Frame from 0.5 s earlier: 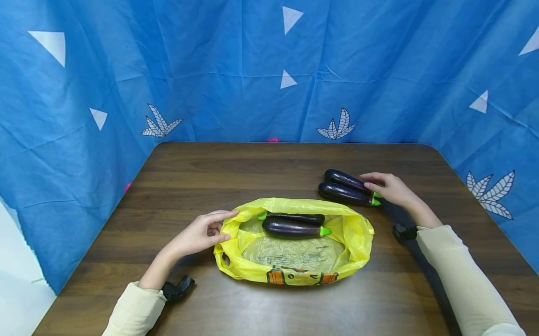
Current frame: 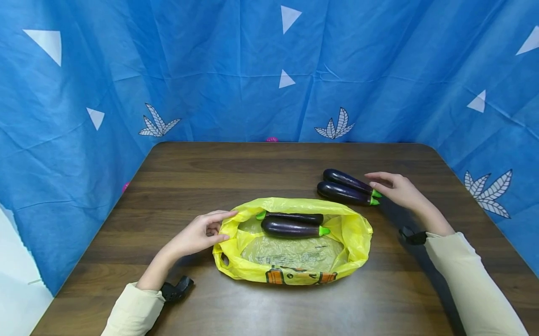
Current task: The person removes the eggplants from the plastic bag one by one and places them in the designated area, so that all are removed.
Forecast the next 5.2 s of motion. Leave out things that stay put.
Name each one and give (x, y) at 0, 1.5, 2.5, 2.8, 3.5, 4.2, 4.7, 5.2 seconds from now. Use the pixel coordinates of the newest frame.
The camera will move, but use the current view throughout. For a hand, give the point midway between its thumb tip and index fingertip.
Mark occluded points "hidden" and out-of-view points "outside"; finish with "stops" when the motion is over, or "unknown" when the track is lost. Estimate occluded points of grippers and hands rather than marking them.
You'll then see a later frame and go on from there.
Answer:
right hand: (371, 181) (347, 188) (317, 220) (312, 225) (306, 227) (301, 229) stops

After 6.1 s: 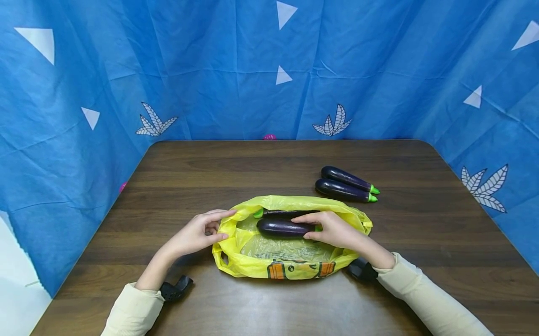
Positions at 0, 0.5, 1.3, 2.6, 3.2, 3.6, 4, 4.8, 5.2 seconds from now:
dark purple eggplant: (289, 227) (289, 227) (287, 231) (290, 232) (291, 232) (292, 230) (294, 227) (297, 221) (300, 216)
right hand: (298, 230) (297, 231) (298, 232) (302, 232) (304, 232) (306, 230) (307, 228) (311, 222) (314, 218)

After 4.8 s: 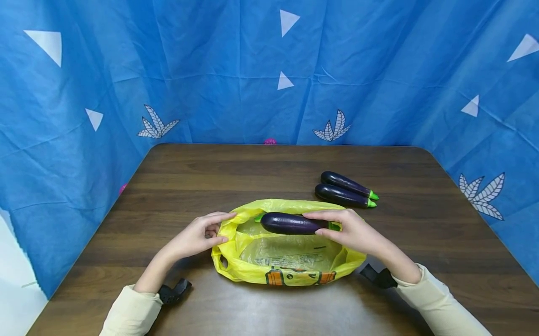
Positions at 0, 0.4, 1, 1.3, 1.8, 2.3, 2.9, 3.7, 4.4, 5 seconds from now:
dark purple eggplant: (296, 224) (300, 219) (303, 211) (305, 207) (318, 197) (332, 192) (350, 179) (356, 172) (358, 170) (355, 176)
right hand: (311, 226) (314, 222) (318, 215) (322, 210) (334, 203) (348, 199) (365, 187) (369, 178) (371, 174) (368, 178)

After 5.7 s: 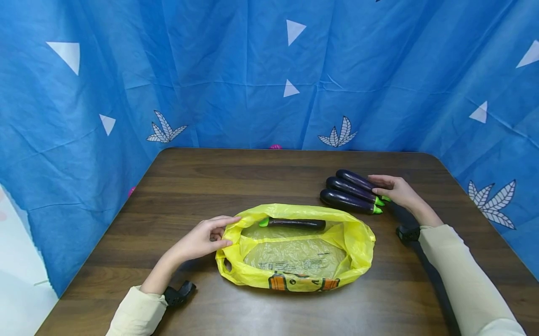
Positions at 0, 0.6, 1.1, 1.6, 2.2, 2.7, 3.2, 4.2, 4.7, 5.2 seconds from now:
right hand: (374, 183) (373, 178) (367, 185) (359, 196) (330, 231) (313, 227) (308, 218) (305, 225) (305, 228) (304, 231)

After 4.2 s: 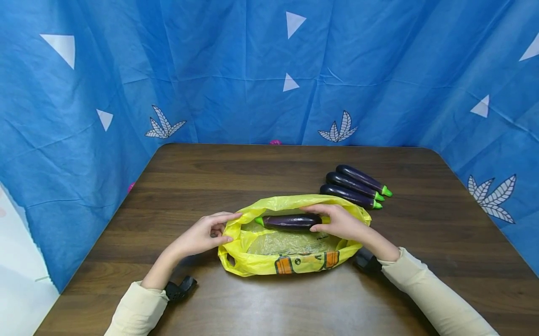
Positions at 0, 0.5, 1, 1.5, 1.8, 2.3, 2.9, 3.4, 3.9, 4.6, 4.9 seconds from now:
dark purple eggplant: (292, 221) (291, 222) (291, 224) (290, 225) (295, 224) (303, 218) (310, 207) (336, 185) (380, 166) (410, 163) (421, 167)
right hand: (306, 221) (306, 224) (305, 227) (306, 223) (314, 211) (318, 201) (327, 187) (362, 165) (411, 153) (441, 155) (450, 153)

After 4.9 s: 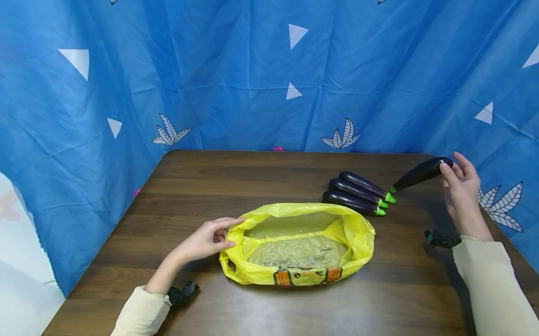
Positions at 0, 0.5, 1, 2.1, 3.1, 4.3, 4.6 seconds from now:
dark purple eggplant: (423, 173) (415, 168) (397, 166) (374, 174) (371, 176) (374, 176) (375, 176)
right hand: (453, 158) (437, 145) (406, 141) (369, 151) (358, 159) (369, 162) (372, 164)

